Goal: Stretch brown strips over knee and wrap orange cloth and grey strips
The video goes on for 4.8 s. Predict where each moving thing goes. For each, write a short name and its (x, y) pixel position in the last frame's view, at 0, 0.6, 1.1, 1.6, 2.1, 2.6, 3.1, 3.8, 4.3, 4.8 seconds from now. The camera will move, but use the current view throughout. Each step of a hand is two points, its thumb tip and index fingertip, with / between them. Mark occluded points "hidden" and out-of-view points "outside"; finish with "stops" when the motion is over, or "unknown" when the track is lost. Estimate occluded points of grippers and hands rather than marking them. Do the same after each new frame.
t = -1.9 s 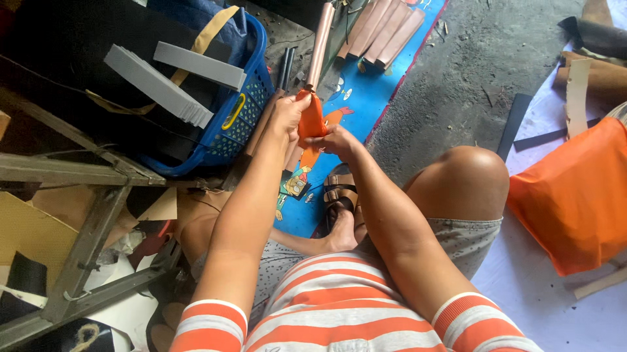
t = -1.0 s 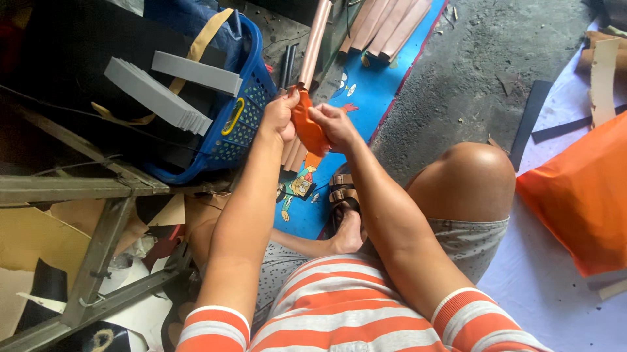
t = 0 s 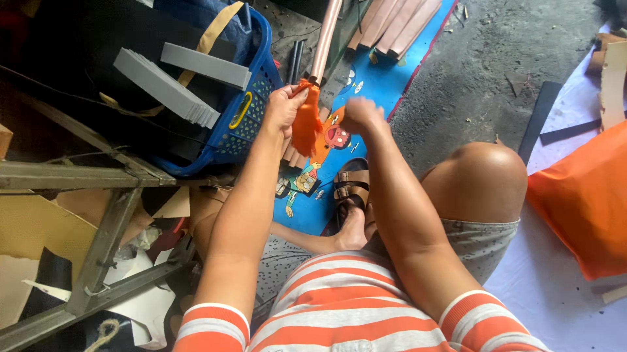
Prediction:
orange cloth piece: (307, 119) (309, 122) (309, 143) (301, 152) (300, 163) (305, 149) (296, 155) (290, 167) (286, 176) hidden
brown leather strip: (326, 37) (326, 37) (326, 37) (329, 58) (322, 86) (308, 92) (300, 119) (290, 138) (272, 149) (257, 172)
left hand: (309, 90)/(306, 88) (298, 99)/(283, 89) (306, 109)/(307, 117) (317, 123)/(317, 128) (314, 146)/(311, 146) (312, 145)/(309, 150) (307, 160)/(310, 157) (306, 168)/(300, 140) (299, 185)/(307, 180) (262, 177)/(294, 181)
right hand: (339, 126)/(350, 119) (306, 114)/(308, 117) (324, 149)/(321, 145) (302, 88)/(306, 96) (306, 113)/(320, 115) (319, 122)/(323, 123) (319, 152)/(319, 138) (297, 168)/(302, 167) (305, 169)/(305, 168) (298, 184)/(299, 186)

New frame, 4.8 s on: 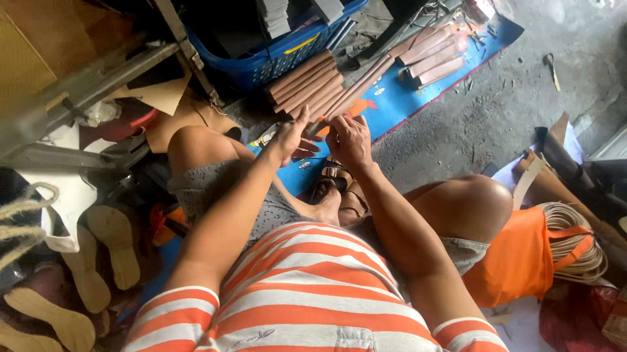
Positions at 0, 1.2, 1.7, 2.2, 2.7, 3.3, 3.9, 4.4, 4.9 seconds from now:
brown leather strip: (359, 88) (343, 98) (341, 100) (341, 100) (337, 105) (313, 115) (243, 119) (394, 133) (419, 137)
left hand: (306, 104)/(319, 127) (314, 133)/(320, 132) (307, 135)/(307, 128) (305, 139)/(311, 136) (309, 129)/(308, 137) (292, 137)/(289, 143) (182, 143)/(187, 141) (360, 125)/(351, 120) (376, 148)/(389, 113)
right hand: (332, 130)/(333, 131) (317, 140)/(318, 141) (311, 142)/(311, 143) (321, 119)/(325, 127) (310, 106)/(313, 123) (339, 80)/(335, 88) (295, 90)/(298, 91) (443, 170)/(448, 136) (378, 130)/(390, 93)

